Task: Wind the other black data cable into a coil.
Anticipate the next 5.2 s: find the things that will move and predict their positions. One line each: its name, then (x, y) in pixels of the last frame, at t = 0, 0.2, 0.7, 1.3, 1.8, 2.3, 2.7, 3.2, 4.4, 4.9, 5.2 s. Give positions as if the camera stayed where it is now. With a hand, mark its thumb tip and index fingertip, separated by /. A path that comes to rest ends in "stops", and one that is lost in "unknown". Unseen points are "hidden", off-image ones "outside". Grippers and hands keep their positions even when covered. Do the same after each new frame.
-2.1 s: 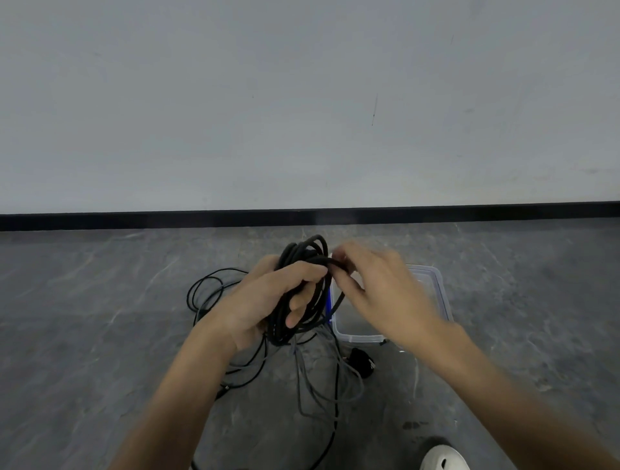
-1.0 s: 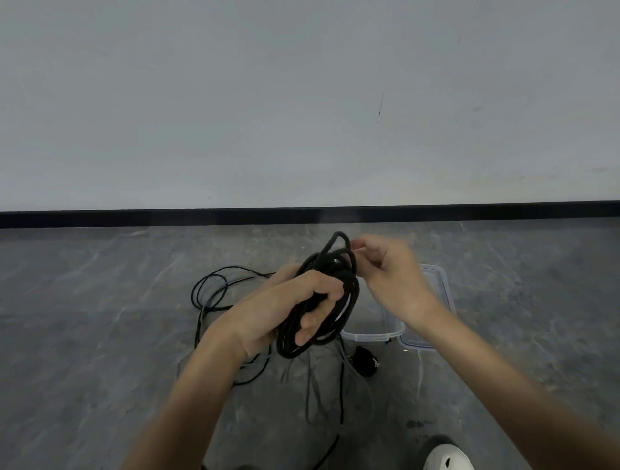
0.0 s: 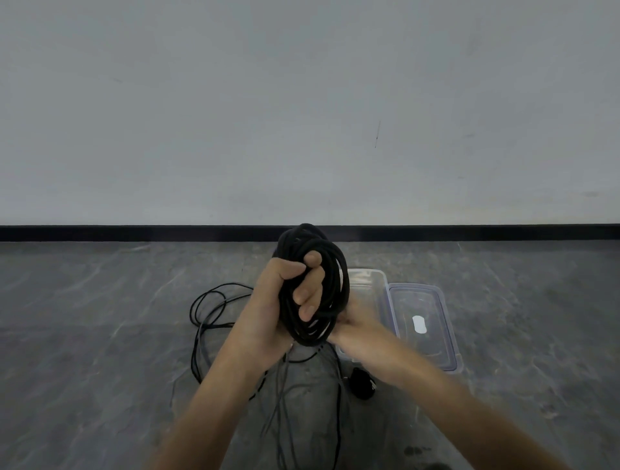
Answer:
thick black data cable: (312, 284) (304, 272) (279, 250) (267, 253) (273, 253) (309, 293) (320, 304) (311, 296) (323, 314) (322, 307) (325, 301)
left hand: (307, 268)/(314, 268) (303, 262)/(309, 256) (289, 249)/(292, 240) (294, 244)/(290, 250) (321, 252)/(301, 250) (331, 269)/(326, 322) (360, 323)/(339, 340) (343, 287)/(318, 326) (340, 275)/(341, 329) (330, 258)/(338, 314) (339, 279)/(330, 302)
right hand: (302, 321)/(299, 289) (301, 315)/(294, 306) (304, 339)/(302, 338) (304, 353)/(295, 334) (297, 344)/(293, 349) (323, 309)/(327, 314) (340, 300)/(338, 295) (357, 289)/(350, 284) (364, 267)/(347, 276) (364, 270)/(336, 254) (364, 291)/(340, 241)

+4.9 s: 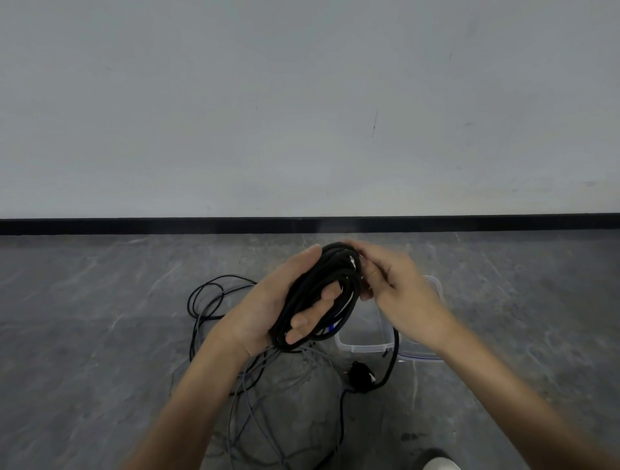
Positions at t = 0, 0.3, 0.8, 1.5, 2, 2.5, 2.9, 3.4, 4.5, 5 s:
thick black data cable: (318, 296) (321, 289) (293, 258) (258, 241) (256, 238) (267, 242) (308, 284) (323, 311) (327, 311) (325, 306)
left hand: (324, 246)/(333, 301) (334, 266)/(325, 290) (292, 229)/(296, 246) (294, 225)/(286, 229) (308, 234)/(286, 232) (320, 247)/(293, 242) (333, 254)/(324, 312) (365, 315)/(342, 332) (345, 272)/(347, 316) (319, 246)/(344, 304)
right hand: (360, 259)/(332, 242) (360, 280)/(336, 229) (322, 326)/(310, 316) (325, 339)/(311, 335) (302, 328)/(290, 329) (315, 314)/(303, 323) (333, 310)/(326, 300) (340, 297)/(353, 290) (363, 257)/(346, 258) (368, 289)/(343, 263)

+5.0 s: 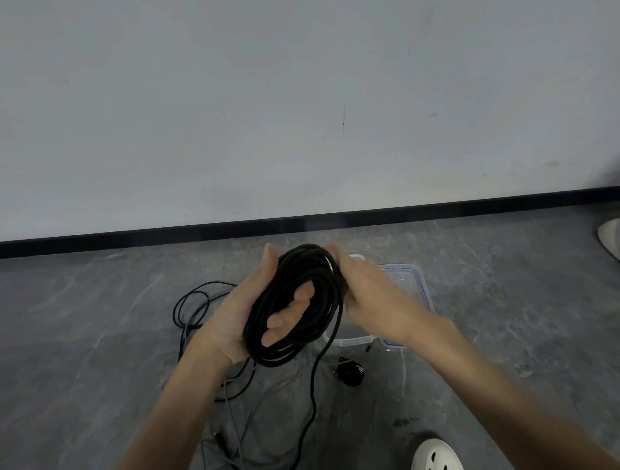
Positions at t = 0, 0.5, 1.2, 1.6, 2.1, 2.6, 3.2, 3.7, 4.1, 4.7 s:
thick black data cable: (294, 303) (285, 281) (276, 259) (255, 250) (236, 244) (236, 246) (293, 299) (293, 302) (287, 299) (312, 315)
left hand: (279, 245)/(308, 300) (283, 262)/(282, 270) (279, 253)/(280, 244) (269, 237)/(269, 239) (264, 234)/(266, 242) (274, 238)/(270, 245) (318, 277)/(321, 325) (324, 316)/(317, 317) (323, 300)/(312, 306) (334, 314)/(323, 331)
right hand: (339, 283)/(313, 260) (325, 288)/(311, 280) (298, 322)/(288, 282) (284, 340)/(273, 318) (281, 343)/(266, 329) (289, 315)/(273, 328) (291, 312)/(316, 297) (314, 284)/(314, 277) (317, 268)/(317, 267) (331, 252)/(318, 252)

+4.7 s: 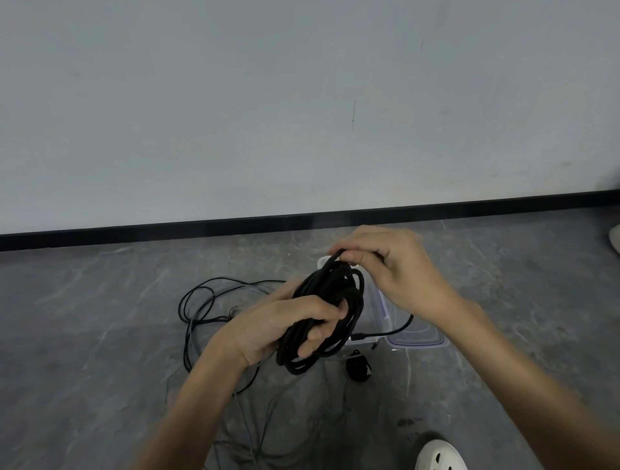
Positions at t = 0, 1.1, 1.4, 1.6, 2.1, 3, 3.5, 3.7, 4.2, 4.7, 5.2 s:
thick black data cable: (323, 312) (318, 299) (319, 297) (320, 292) (318, 290) (327, 286) (326, 293) (325, 289) (307, 268) (288, 253) (262, 246)
left hand: (346, 312)/(334, 329) (328, 302)/(344, 298) (324, 295)/(333, 298) (325, 286)/(336, 287) (325, 289)/(339, 288) (329, 273)/(327, 289) (340, 281)/(312, 311) (333, 269)/(318, 294) (309, 243)/(300, 272) (295, 231)/(290, 269) (271, 230)/(273, 259)
right hand: (343, 249)/(329, 249) (334, 234)/(325, 263) (346, 229)/(316, 253) (335, 238)/(316, 248) (324, 241)/(319, 249) (334, 233)/(331, 242) (338, 224)/(331, 253) (351, 216)/(328, 242) (338, 246)/(324, 260) (318, 264)/(306, 291) (297, 286)/(285, 300)

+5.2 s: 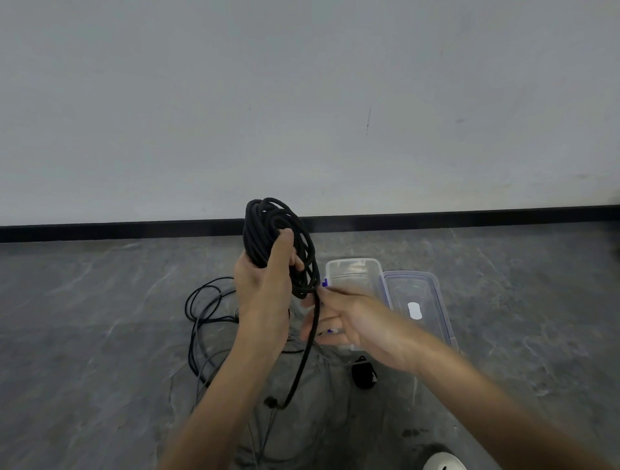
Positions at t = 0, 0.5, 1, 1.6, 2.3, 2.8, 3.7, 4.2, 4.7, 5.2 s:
thick black data cable: (280, 247) (264, 238) (276, 240) (307, 253) (333, 280) (333, 279) (304, 264) (322, 273) (322, 278) (326, 280)
left hand: (290, 232)/(292, 261) (284, 226)/(286, 241) (311, 238)/(298, 244) (341, 255)/(325, 259) (305, 249)/(323, 278) (326, 241)/(322, 296) (284, 228)/(320, 258) (304, 235)/(322, 278) (296, 248)/(323, 284) (308, 238)/(336, 283)
right hand: (313, 289)/(300, 303) (305, 320)/(293, 312) (304, 312)/(295, 317) (304, 301)/(303, 305) (320, 272)/(312, 291) (315, 270)/(308, 293) (335, 255)/(338, 267) (336, 283)/(322, 273) (335, 281)/(317, 288) (333, 282)/(316, 295)

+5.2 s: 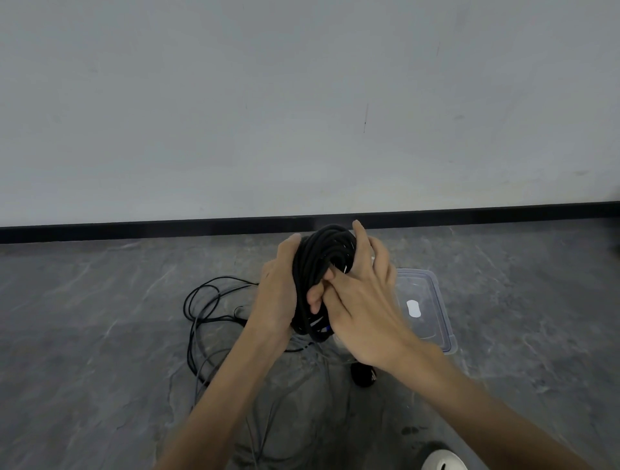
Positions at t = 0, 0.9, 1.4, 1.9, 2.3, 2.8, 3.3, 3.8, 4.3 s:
thick black data cable: (323, 277) (322, 285) (314, 290) (310, 290) (311, 288) (313, 293) (317, 294) stops
left hand: (304, 235)/(332, 280) (297, 255)/(329, 298) (291, 237)/(307, 306) (279, 236)/(292, 307) (275, 235)/(285, 296) (281, 242)/(289, 290) (314, 243)/(310, 301) (341, 305)/(341, 298) (333, 300)/(330, 301)
right hand: (330, 279)/(313, 293) (326, 288)/(316, 306) (319, 293)/(315, 308) (304, 290)/(294, 301) (306, 297)/(297, 294) (310, 304)/(298, 292) (309, 296)/(300, 289) (321, 300)/(309, 289) (323, 304)/(307, 293)

